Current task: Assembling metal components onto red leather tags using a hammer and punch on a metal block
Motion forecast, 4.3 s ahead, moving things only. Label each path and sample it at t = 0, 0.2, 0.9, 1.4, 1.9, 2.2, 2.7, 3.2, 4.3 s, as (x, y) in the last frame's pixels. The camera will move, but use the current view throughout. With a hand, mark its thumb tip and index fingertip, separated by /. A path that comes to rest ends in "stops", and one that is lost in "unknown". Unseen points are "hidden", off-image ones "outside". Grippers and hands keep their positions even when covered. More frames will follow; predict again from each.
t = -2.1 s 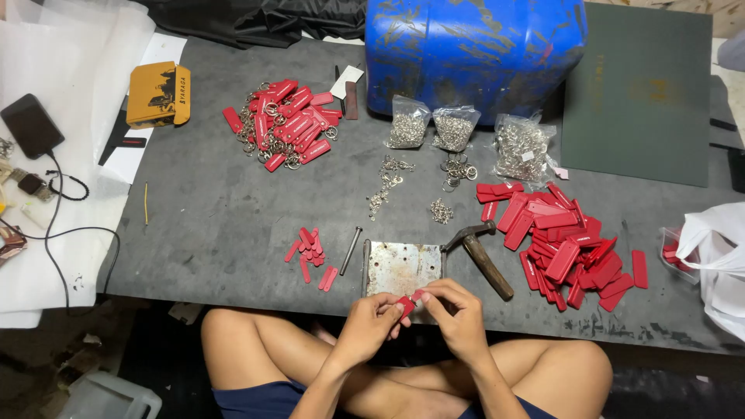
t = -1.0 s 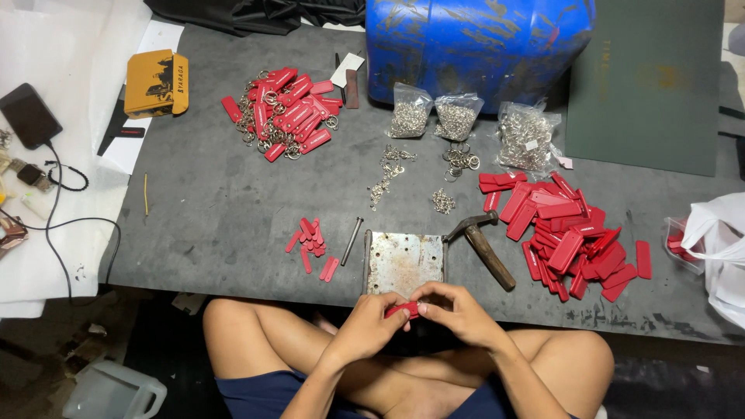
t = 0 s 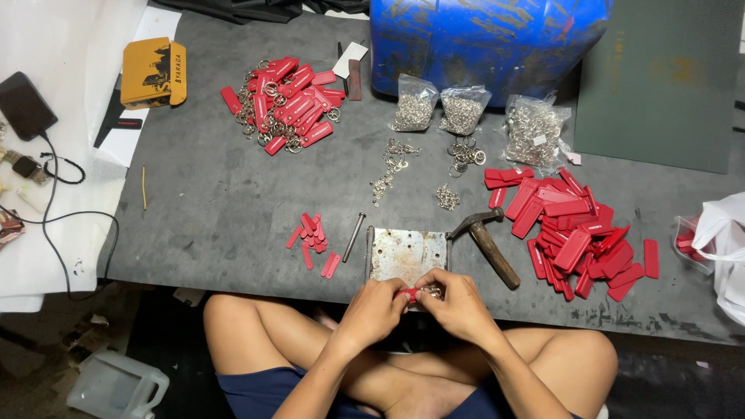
red leather tag with metal key ring: (411, 293) (409, 282) (410, 282) (412, 283) (413, 283) (414, 283) (411, 285) (406, 278) (404, 278)
left hand: (402, 296)/(401, 305) (402, 279)/(395, 280) stops
right hand: (422, 296)/(419, 290) (420, 286)/(418, 280) (429, 282)/(444, 273) (424, 283)/(427, 281) (422, 264)/(422, 264) (401, 198)/(400, 192) (399, 189)/(398, 186) (415, 281)/(412, 280) (415, 283)/(416, 283)

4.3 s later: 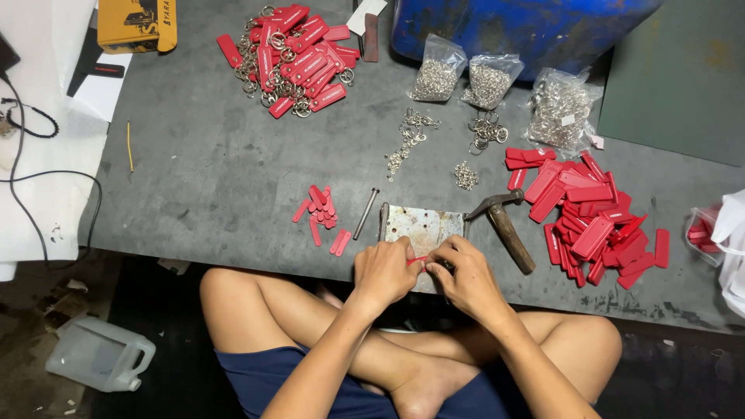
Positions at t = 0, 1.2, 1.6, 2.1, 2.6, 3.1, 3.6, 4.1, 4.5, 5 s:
red leather tag with metal key ring: (418, 261) (433, 263) (439, 263) (438, 263) (422, 261) (425, 261) (442, 268) (443, 261) stops
steel punch rod: (365, 214) (365, 214) (365, 214) (365, 214) (370, 205) (413, 237) (441, 252) (446, 253) (443, 252) (444, 248)
wooden-handled claw hammer: (504, 226) (504, 226) (504, 226) (504, 226) (504, 226) (504, 226) (504, 226) (499, 218) (525, 223) (660, 358)
left hand: (417, 263)/(404, 265) (421, 259)/(414, 259) (427, 260)/(430, 245) (427, 261)/(429, 254) (369, 216)/(362, 205) (414, 240)/(414, 238) (429, 254)/(443, 249) (426, 251)/(446, 249) (425, 252)/(444, 249) (424, 254)/(442, 238)
right hand: (429, 267)/(431, 266) (442, 260)/(444, 250) (447, 270)/(440, 264) (440, 259)/(437, 248) (432, 263)/(433, 249) (430, 263)/(431, 249) (433, 261)/(435, 248) (479, 246)/(490, 223) (513, 247)/(533, 235) (599, 368)/(618, 338)

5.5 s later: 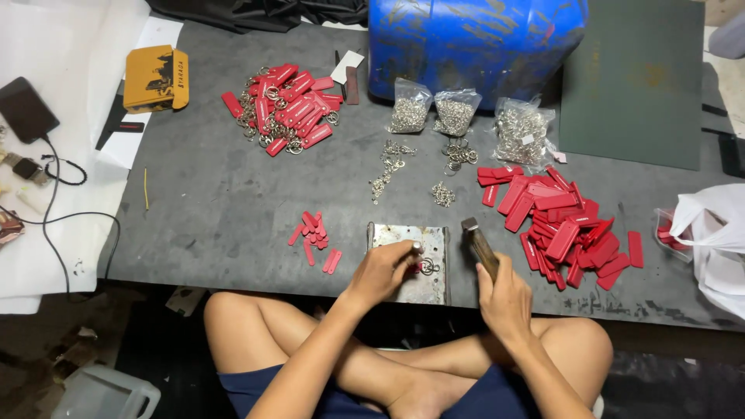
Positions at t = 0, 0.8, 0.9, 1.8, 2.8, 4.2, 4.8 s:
red leather tag with metal key ring: (419, 267) (413, 262) (415, 269) (409, 292) (417, 293) (393, 256) (309, 120)
steel punch rod: (417, 249) (349, 237) stops
left hand: (414, 260)/(419, 254) (413, 266)/(409, 257) (410, 270)/(412, 269) (410, 300)/(414, 285) (411, 300)/(420, 296) (361, 263)/(366, 259) (279, 143)/(273, 130)
right hand: (480, 267)/(492, 258) (471, 260)/(482, 228) (452, 276)/(454, 251) (434, 294)/(429, 289) (428, 285)/(420, 286) (414, 262)/(408, 260) (336, 123)/(334, 114)

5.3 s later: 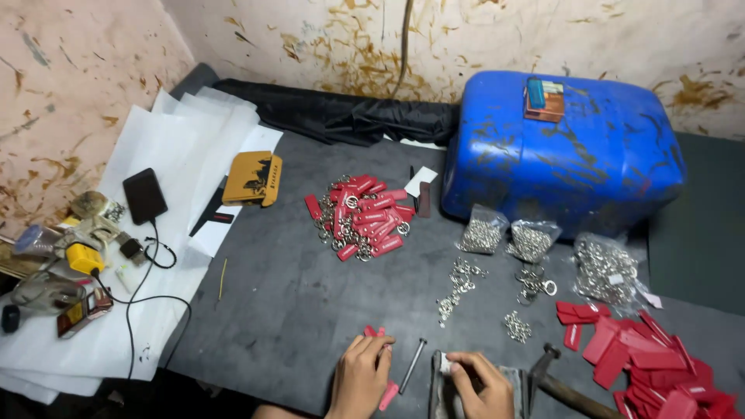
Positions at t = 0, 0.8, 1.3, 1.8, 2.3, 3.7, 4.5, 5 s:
red leather tag: hidden (662, 409) (660, 414) (623, 413) (508, 412) (361, 393) (374, 411) (369, 400)
left hand: (386, 351)/(391, 343) outside outside outside/(604, 414) outside/(522, 412) (362, 398)/(370, 394) (372, 409)/(377, 396) (368, 402)/(373, 388)
right hand: (456, 369)/(450, 361) outside outside/(676, 417) outside outside (387, 394)/(386, 385) (389, 394)/(385, 375) (389, 391)/(386, 371)

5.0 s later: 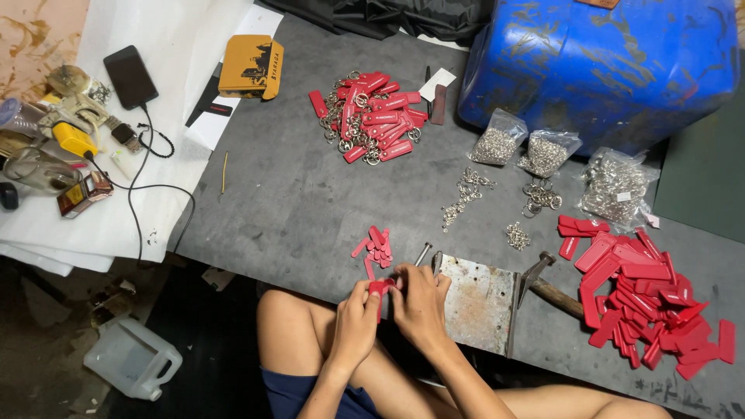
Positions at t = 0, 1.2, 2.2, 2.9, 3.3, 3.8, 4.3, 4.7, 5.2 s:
red leather tag: (376, 293) (384, 276) (388, 277) (394, 284) (370, 263) (417, 289) (439, 308) (463, 336) (468, 339)
small red leather strip: (390, 284) (413, 284) (418, 295) (433, 306) (457, 285) (457, 301) (475, 318) (491, 334) (487, 335)
small red leather strip: (384, 284) (405, 283) (406, 293) (406, 306) (385, 258) hidden hidden hidden hidden
left hand: (375, 295)/(380, 284) (406, 273)/(410, 277) (409, 284)/(416, 293) (407, 299)/(410, 301) (384, 270)/(379, 276) (442, 295)/(445, 286) (454, 315)/(465, 310) (461, 327)/(467, 333) (463, 337)/(475, 337)
right hand: (395, 287)/(395, 270) (413, 270)/(406, 275) (419, 291)/(421, 300) (432, 301)/(442, 308) (456, 273)/(463, 292) (458, 292)/(445, 300) (476, 325)/(471, 320) (492, 338)/(485, 338) (483, 342)/(478, 336)

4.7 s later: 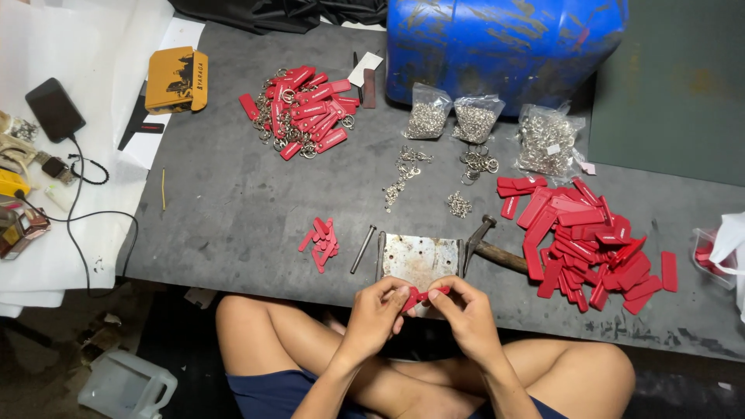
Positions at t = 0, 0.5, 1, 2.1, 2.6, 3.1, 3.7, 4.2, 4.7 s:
small red leather strip: (435, 293) (433, 295) (437, 289) (429, 284) (427, 286) (430, 283) (429, 281) (428, 280) (419, 274)
right hand: (435, 296)/(430, 298) (427, 302)/(423, 297) (433, 293)/(428, 291) (426, 291)/(420, 288) (429, 285)/(422, 287) (426, 291)/(424, 293) (425, 288)/(426, 293) (425, 287)/(424, 293) (432, 270)/(427, 271)

